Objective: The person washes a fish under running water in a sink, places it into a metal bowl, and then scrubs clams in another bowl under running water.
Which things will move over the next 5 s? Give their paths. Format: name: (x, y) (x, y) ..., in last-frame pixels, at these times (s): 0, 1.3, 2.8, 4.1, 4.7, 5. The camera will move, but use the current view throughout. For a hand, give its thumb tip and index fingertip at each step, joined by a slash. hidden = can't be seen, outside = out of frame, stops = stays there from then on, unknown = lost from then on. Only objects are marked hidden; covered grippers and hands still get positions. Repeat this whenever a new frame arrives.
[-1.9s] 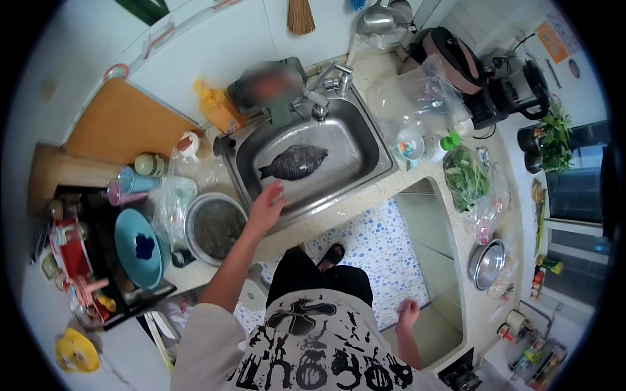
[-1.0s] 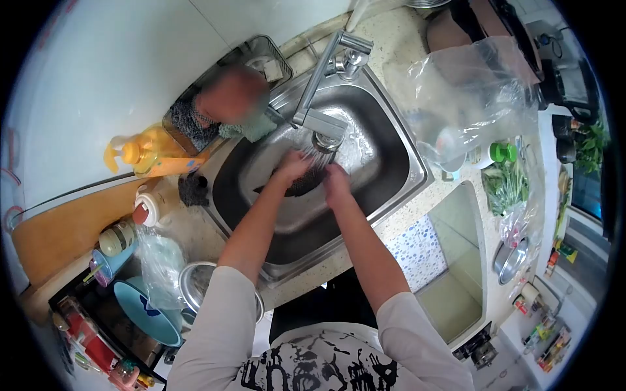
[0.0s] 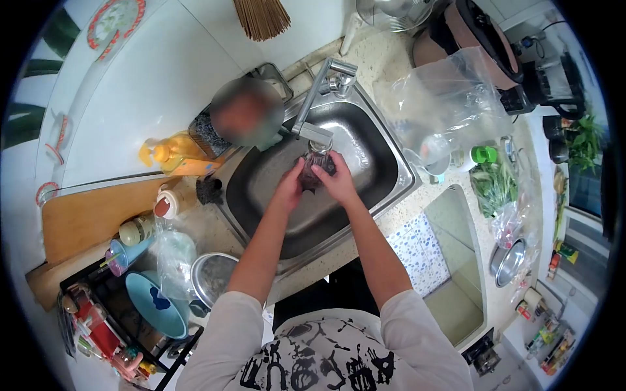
dark whole fish: (315, 170) (306, 167) (318, 172) (319, 157) (312, 168) (309, 169)
left hand: (300, 160)/(312, 160) (301, 158)/(306, 161) (311, 159)/(308, 162) (314, 164)/(301, 171) (314, 174)/(298, 183) (310, 178)/(301, 181)
right hand: (313, 169)/(322, 154) (312, 155)/(317, 151) (328, 160)/(330, 153) (322, 153)/(327, 147) (335, 127)/(322, 140) (339, 128)/(321, 140)

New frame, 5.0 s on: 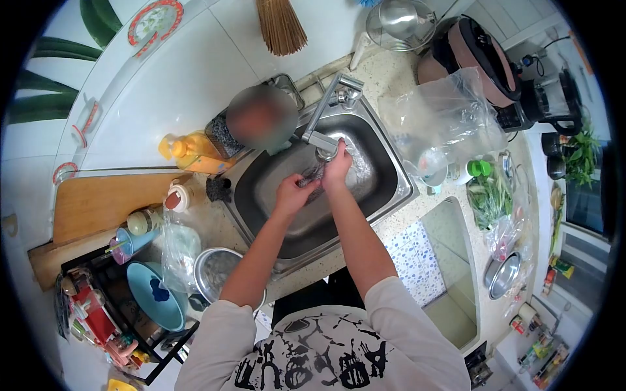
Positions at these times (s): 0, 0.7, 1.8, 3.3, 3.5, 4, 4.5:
dark whole fish: (315, 174) (317, 167) (317, 166) (316, 175) (316, 174) (317, 176) (329, 186)
left hand: (315, 183)/(306, 186) (312, 174)/(312, 178) (324, 171)/(314, 172) (301, 178)/(312, 175) (303, 177)/(312, 173) (302, 174)/(310, 174) (323, 176)/(317, 177)
right hand: (345, 138)/(328, 148) (346, 143)/(345, 152) (345, 140)/(343, 144) (345, 168)/(344, 171) (339, 166)/(336, 166) (335, 161)/(333, 161) (337, 171)/(327, 175)

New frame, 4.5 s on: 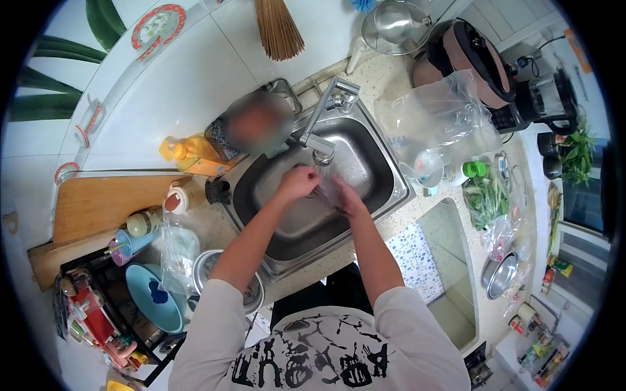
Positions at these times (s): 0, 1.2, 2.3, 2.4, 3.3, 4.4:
dark whole fish: (326, 189) (318, 181) (309, 175) (308, 176) (319, 161) (313, 170)
left hand: (320, 178)/(314, 180) (311, 188)/(309, 177) (308, 174)/(314, 172) (300, 171)/(313, 174) (307, 142)/(322, 142) (324, 185)/(307, 154)
right hand: (334, 174)/(324, 178) (321, 185)/(331, 170) (306, 203)/(318, 183) (308, 205)/(315, 186) (344, 217)/(348, 210) (328, 185)/(337, 164)

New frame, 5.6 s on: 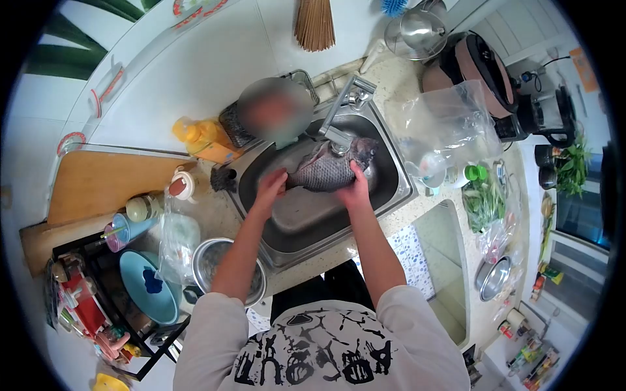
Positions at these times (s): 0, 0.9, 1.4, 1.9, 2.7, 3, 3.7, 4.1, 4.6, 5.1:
dark whole fish: (329, 168) (333, 172) (332, 170) (339, 170) (330, 159) (328, 165) (316, 167) (297, 173) (306, 167) (342, 161)
left hand: (286, 176)/(287, 172) (297, 176)/(299, 172) (329, 172)/(319, 159) (311, 154)/(314, 159) (338, 170)/(330, 161) (323, 166)/(335, 168) (301, 179)/(311, 162) (277, 187)/(287, 168) (290, 178)/(300, 164) (347, 168)/(342, 159)
right hand: (353, 162)/(343, 154) (363, 171)/(351, 161) (355, 175)/(341, 167) (352, 168)/(349, 161) (324, 172)/(343, 161) (325, 192)/(332, 169) (355, 190)/(360, 181) (340, 161)/(330, 160) (358, 153)/(352, 156) (359, 182)/(369, 169)

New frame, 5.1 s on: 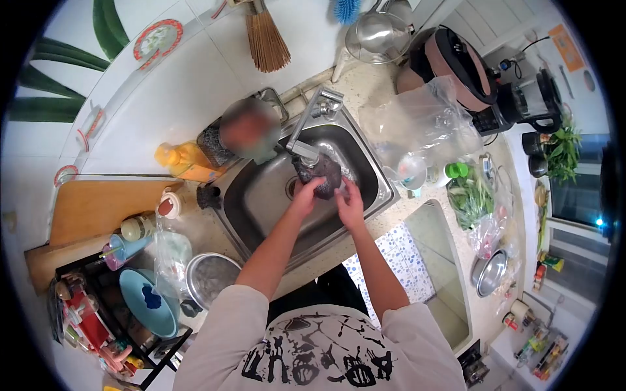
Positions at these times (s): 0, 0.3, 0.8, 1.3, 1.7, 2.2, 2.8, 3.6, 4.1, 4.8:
dark whole fish: (318, 172) (313, 173) (306, 176) (304, 172) (294, 170) (298, 178) (306, 182) (305, 188) (302, 185) (296, 179)
left hand: (323, 178)/(319, 170) (324, 185)/(315, 172) (317, 185)/(301, 166) (296, 164)/(298, 157) (288, 165)/(299, 161) (260, 169)/(285, 158) (271, 165)/(297, 156) (306, 177)/(289, 163) (302, 180)/(280, 162) (312, 188)/(280, 158)
right hand: (336, 190)/(345, 177) (326, 181)/(326, 176) (320, 177)/(317, 175) (324, 175)/(323, 165) (309, 180)/(319, 162) (320, 166)/(316, 170) (318, 169)/(311, 174) (313, 183)/(313, 179) (308, 178)/(313, 175) (313, 176)/(302, 174)

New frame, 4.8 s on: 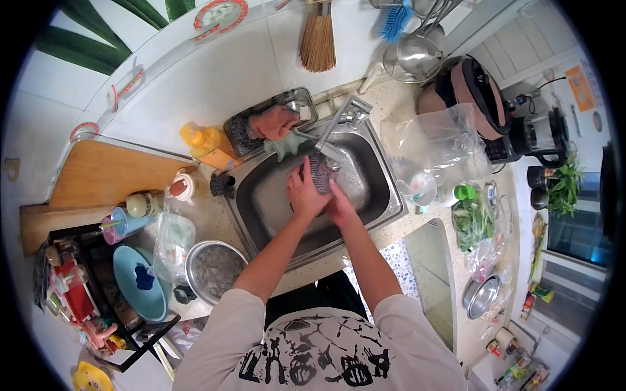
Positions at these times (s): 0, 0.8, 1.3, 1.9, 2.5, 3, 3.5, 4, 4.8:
dark whole fish: (315, 180) (318, 188) (324, 186) (326, 186) (327, 181) (318, 173) (316, 185) (303, 204) (307, 204)
left hand: (329, 191)/(303, 157) (319, 177)/(314, 174) (322, 171)/(316, 166) (319, 176)/(310, 162) (331, 187)/(324, 167) (321, 187)/(310, 164) (319, 198)/(309, 176) (301, 216)/(293, 192) (308, 214)/(293, 192)
right hand: (332, 180)/(320, 176) (329, 180)/(321, 176) (336, 182)/(325, 177) (333, 182)/(327, 175) (332, 194)/(336, 176) (358, 155)/(352, 139) (341, 124)/(342, 124) (367, 203)/(367, 190) (417, 305)/(424, 299)

